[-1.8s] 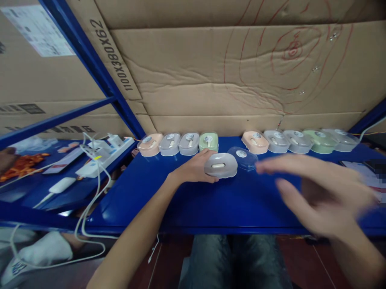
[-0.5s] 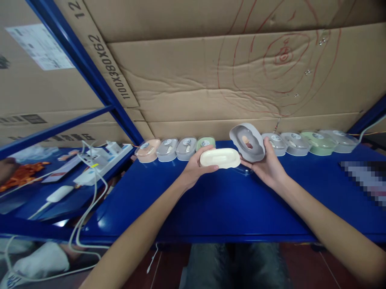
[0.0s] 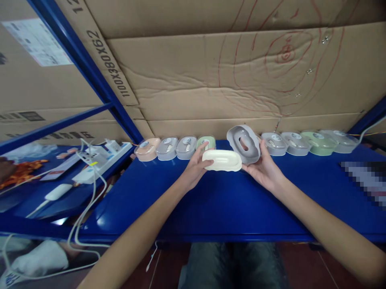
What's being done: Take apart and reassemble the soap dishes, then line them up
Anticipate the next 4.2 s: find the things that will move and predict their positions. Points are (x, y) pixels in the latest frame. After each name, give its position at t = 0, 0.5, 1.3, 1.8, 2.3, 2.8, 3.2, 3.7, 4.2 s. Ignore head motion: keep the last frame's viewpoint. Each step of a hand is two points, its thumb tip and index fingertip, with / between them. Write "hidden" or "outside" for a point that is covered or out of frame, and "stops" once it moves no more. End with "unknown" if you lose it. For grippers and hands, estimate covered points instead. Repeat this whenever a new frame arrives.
gray soap dish shell: (244, 144) (252, 139) (227, 161) (224, 164) (226, 165) (226, 166) (213, 158) (212, 161) (224, 171)
cream tray of gray soap dish: (222, 161) (221, 160) (221, 172) (223, 165) (225, 165) (225, 166) (212, 158) (211, 161) (225, 171)
clear lid of gray soap dish: hidden hidden hidden hidden hidden hidden (240, 162) (240, 156) (227, 163)
left hand: (215, 162)/(209, 143) (213, 160)/(216, 153) (207, 147)/(221, 155) (219, 162)/(220, 155) (220, 163)/(220, 155) (220, 163)/(220, 156) (206, 151)/(208, 149) (199, 148)/(207, 150) (209, 151)/(224, 161)
right hand: (264, 137)/(240, 140) (275, 136)/(245, 138) (231, 179)/(228, 154) (227, 180)/(225, 154) (233, 162)/(232, 158) (232, 164)/(231, 161) (234, 169)/(233, 150) (240, 157)/(236, 148) (229, 175)/(226, 153)

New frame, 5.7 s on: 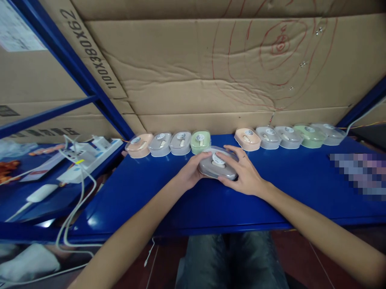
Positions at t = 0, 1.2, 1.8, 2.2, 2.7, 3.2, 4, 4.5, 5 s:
gray soap dish shell: (217, 166) (218, 162) (218, 163) (220, 164) (220, 163) (221, 163) (221, 163) (221, 159) (228, 155)
clear lid of gray soap dish: (218, 161) (218, 159) (218, 159) (220, 160) (221, 159) (221, 159) (221, 159) (222, 156) (227, 151)
left hand: (213, 152)/(217, 153) (211, 152)/(214, 150) (211, 152)/(216, 151) (209, 151)/(213, 152) (210, 151)/(211, 152) (211, 152)/(211, 151) (211, 155)/(211, 143) (208, 150)/(207, 145) (215, 157)/(211, 149)
right hand: (218, 178)/(216, 154) (230, 152)/(223, 152) (229, 152)/(225, 154) (228, 150)/(226, 158) (229, 150)/(225, 155) (231, 151)/(225, 148) (229, 152)/(225, 148) (232, 150)/(229, 146) (239, 147)/(238, 148)

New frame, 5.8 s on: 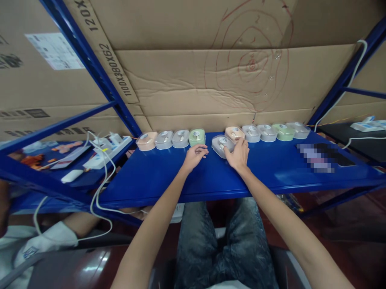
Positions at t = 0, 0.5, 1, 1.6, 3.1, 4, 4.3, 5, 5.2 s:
gray soap dish shell: (222, 147) (217, 141) (215, 135) (215, 130) stops
clear lid of gray soap dish: (222, 144) (218, 138) (216, 132) stops
green soap dish shell: (197, 138) (197, 138) (197, 138) (204, 142) (207, 144) (212, 145) (213, 145) (212, 150) (213, 151)
clear lid of green soap dish: (197, 134) (197, 134) (197, 134) (203, 139) (206, 139) (211, 137) (221, 126) (230, 125) (228, 124)
left hand: (208, 151)/(208, 148) (209, 151)/(208, 150) (206, 147)/(206, 144) (206, 144)/(208, 140) (208, 157)/(205, 134) (212, 153)/(207, 133) (212, 153)/(205, 132) (213, 158)/(210, 141) (212, 162)/(211, 144)
right hand: (226, 146)/(234, 141) (221, 148)/(216, 140) (218, 143)/(215, 135) (209, 151)/(208, 137) (208, 142)/(212, 134) (212, 144)/(212, 134) (231, 122)/(220, 131) (241, 117)/(231, 125) (236, 119)/(229, 126)

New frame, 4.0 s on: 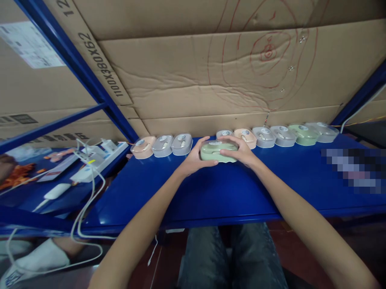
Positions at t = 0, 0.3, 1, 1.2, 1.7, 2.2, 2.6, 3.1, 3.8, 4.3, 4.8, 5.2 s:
green soap dish shell: (219, 153) (219, 153) (219, 159) (219, 161) (220, 160) (220, 160) (210, 145) (199, 134) (199, 138) (211, 143) (218, 147) (220, 149)
cream tray of green soap dish: hidden (220, 153) (218, 159) (218, 161) (219, 162) (218, 166) (218, 166) (214, 172) (229, 147) (215, 163) (219, 159) (226, 155)
clear lid of green soap dish: (218, 147) (231, 132) (242, 130) (241, 129) (262, 149) (255, 161) (263, 161) stops
left hand: (218, 163)/(211, 138) (218, 164)/(210, 136) (219, 170)/(215, 148) (218, 174)/(217, 150) (218, 173)/(220, 148) (218, 173)/(220, 147) (212, 157)/(207, 136) (200, 136)/(198, 136) (190, 130)/(203, 140) (206, 139)/(212, 142) (219, 154)/(220, 151) (222, 163)/(220, 152)
right hand: (219, 153)/(218, 140) (242, 124)/(227, 135) (254, 119)/(240, 128) (247, 121)/(238, 129) (260, 155)/(260, 142) (255, 171)/(251, 153) (233, 169)/(229, 152) (219, 183)/(216, 170) (228, 148)/(226, 142) (224, 162)/(215, 159) (227, 156)/(224, 152) (226, 155)/(232, 135)

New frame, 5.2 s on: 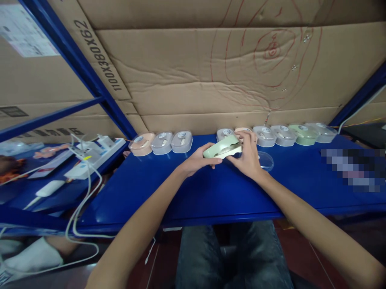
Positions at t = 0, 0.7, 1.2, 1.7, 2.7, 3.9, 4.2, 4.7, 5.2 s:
green soap dish shell: (221, 147) (223, 152) (222, 150) (221, 150) (220, 150) (219, 155) stops
cream tray of green soap dish: (228, 153) (229, 161) (222, 150) (221, 150) (220, 150) hidden hidden hidden hidden
clear lid of green soap dish: (264, 161) (264, 161) (264, 161) (264, 161) (264, 161) (218, 151) stops
left hand: (224, 161)/(221, 150) (221, 168)/(224, 145) (220, 148)/(216, 142) (218, 151)/(214, 145) (215, 148)/(214, 144) (205, 138)/(216, 145) (212, 141)/(218, 145) (216, 148)/(218, 147) (214, 143)/(218, 145)
right hand: (227, 153)/(233, 133) (232, 140)/(228, 142) (230, 147)/(230, 142) (226, 150)/(228, 142) (227, 146)/(228, 142) (216, 167)/(210, 144) (218, 169)/(212, 146) (217, 169)/(213, 143) (218, 168)/(214, 142)

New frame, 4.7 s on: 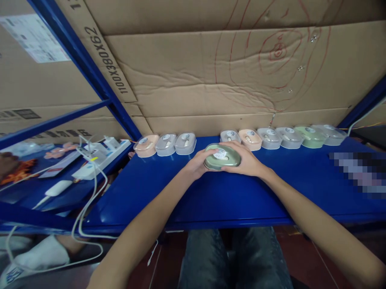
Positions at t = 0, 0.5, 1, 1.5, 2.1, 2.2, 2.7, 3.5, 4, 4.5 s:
left hand: (220, 150)/(222, 149) (218, 145)/(221, 147) (218, 148)/(221, 149) (218, 149)/(221, 150) (217, 146)/(218, 144) (217, 146)/(217, 144) (216, 145)/(218, 144) (215, 144)/(217, 145) stops
right hand: (221, 171)/(217, 145) (222, 170)/(218, 144) (221, 170)/(217, 144) (222, 172)/(217, 144) (227, 147)/(223, 143) (227, 147)/(223, 146) (227, 147)/(224, 148) (226, 147)/(224, 148) (225, 146)/(224, 148) (224, 146)/(222, 151)

